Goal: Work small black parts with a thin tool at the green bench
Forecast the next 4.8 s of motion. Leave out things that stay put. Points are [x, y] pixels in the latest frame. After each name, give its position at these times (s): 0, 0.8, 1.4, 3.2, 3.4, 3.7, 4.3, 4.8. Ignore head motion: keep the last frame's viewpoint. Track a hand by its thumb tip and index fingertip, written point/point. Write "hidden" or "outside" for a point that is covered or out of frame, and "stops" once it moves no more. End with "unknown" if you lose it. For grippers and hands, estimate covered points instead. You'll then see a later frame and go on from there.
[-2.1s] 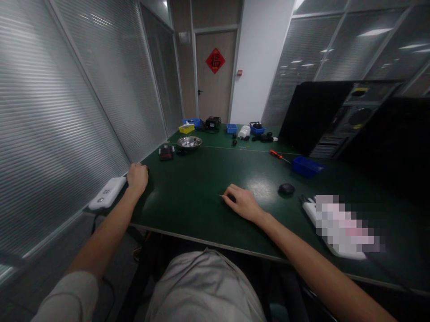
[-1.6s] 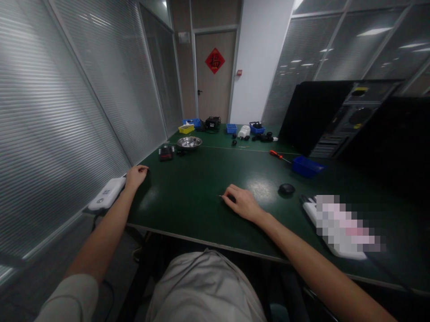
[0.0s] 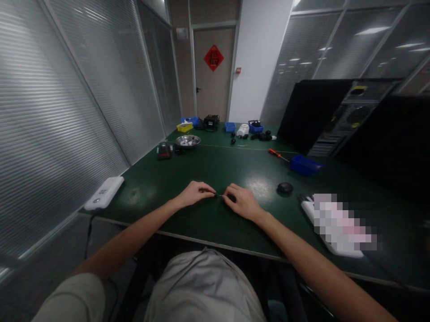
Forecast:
small black-handled screwdriver: [230, 197] [226, 199] [225, 198] hidden hidden [237, 192] stops
left hand: [215, 196]/[217, 193] [215, 198]/[218, 197] [213, 190]/[214, 191] [149, 169]/[152, 168] [149, 169]/[152, 168] [149, 170]/[153, 169] [150, 170]/[152, 169] [148, 170]/[149, 170]

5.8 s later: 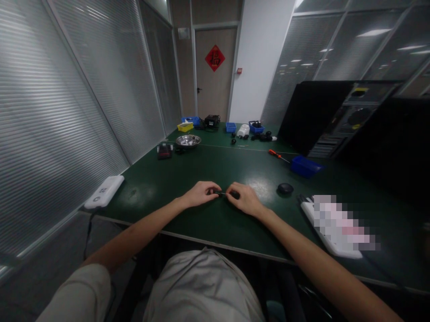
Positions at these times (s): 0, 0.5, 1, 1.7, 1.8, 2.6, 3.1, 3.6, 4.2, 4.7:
small black part: [216, 191] [217, 192] [216, 193] [215, 193] [215, 193] [215, 193] [215, 193] [214, 191] [214, 191] [143, 168]
left hand: [219, 197]/[222, 192] [219, 195]/[221, 193] [219, 195]/[222, 193] [221, 197]/[224, 196] [221, 197]/[224, 196] [220, 196]/[224, 194] [221, 197]/[224, 197] [216, 192]/[221, 193] [215, 195]/[219, 191] [145, 168]/[145, 166]

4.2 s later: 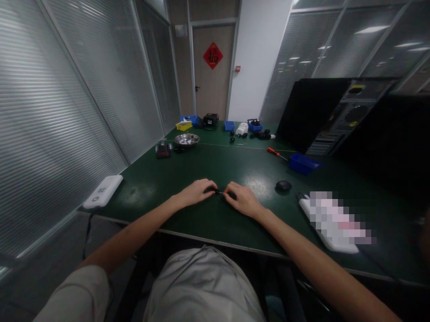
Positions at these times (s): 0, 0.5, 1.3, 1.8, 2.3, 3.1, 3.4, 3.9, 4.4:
small black part: [212, 190] [141, 168] [142, 168] [142, 167] [207, 188] [213, 192] [214, 192] [213, 192] [210, 190]
left hand: [214, 193]/[218, 190] [143, 168]/[144, 165] [142, 167]/[144, 167] [141, 167]/[141, 167] [209, 190]/[209, 189] [217, 196]/[220, 193] [218, 196]/[221, 194] [218, 194]/[220, 194] [214, 192]/[218, 191]

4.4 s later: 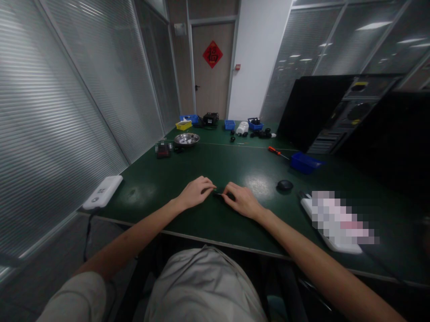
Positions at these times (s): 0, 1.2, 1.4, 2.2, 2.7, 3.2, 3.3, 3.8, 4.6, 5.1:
small black part: [211, 190] [142, 167] [143, 167] hidden hidden [143, 168] [143, 167] [217, 191] [212, 191] [212, 193]
left hand: [215, 191]/[218, 190] [145, 167]/[146, 164] [145, 167]/[147, 166] [145, 168]/[147, 166] [144, 168]/[145, 169] [142, 168]/[144, 166] [143, 168]/[146, 165] [214, 193]/[221, 189] [216, 194]/[218, 193] [218, 197]/[221, 196]

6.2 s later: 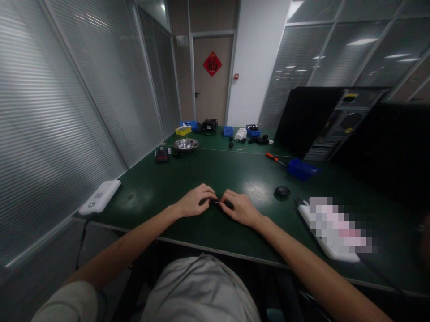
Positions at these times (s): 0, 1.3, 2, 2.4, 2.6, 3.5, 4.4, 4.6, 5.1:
small black part: [209, 200] [143, 171] [146, 172] [145, 171] [146, 171] [157, 171] [214, 195] stops
left hand: [212, 202]/[220, 201] [146, 172]/[148, 171] [145, 173]/[147, 171] [144, 173]/[147, 171] [144, 173]/[146, 172] [157, 174]/[160, 172] [216, 198]/[219, 196] stops

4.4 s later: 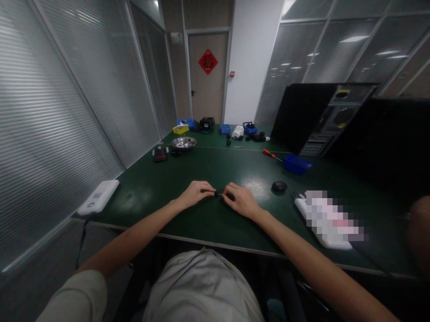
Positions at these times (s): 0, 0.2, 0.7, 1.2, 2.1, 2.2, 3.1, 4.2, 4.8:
small black part: [213, 192] [215, 194] [214, 193] [214, 194] [208, 192] [207, 190] [143, 171] [147, 170] [147, 171]
left hand: [215, 195]/[218, 193] [214, 195]/[218, 192] [214, 194]/[218, 193] [215, 195]/[219, 194] [212, 196]/[216, 193] [212, 195]/[215, 193] [147, 171]/[149, 168] stops

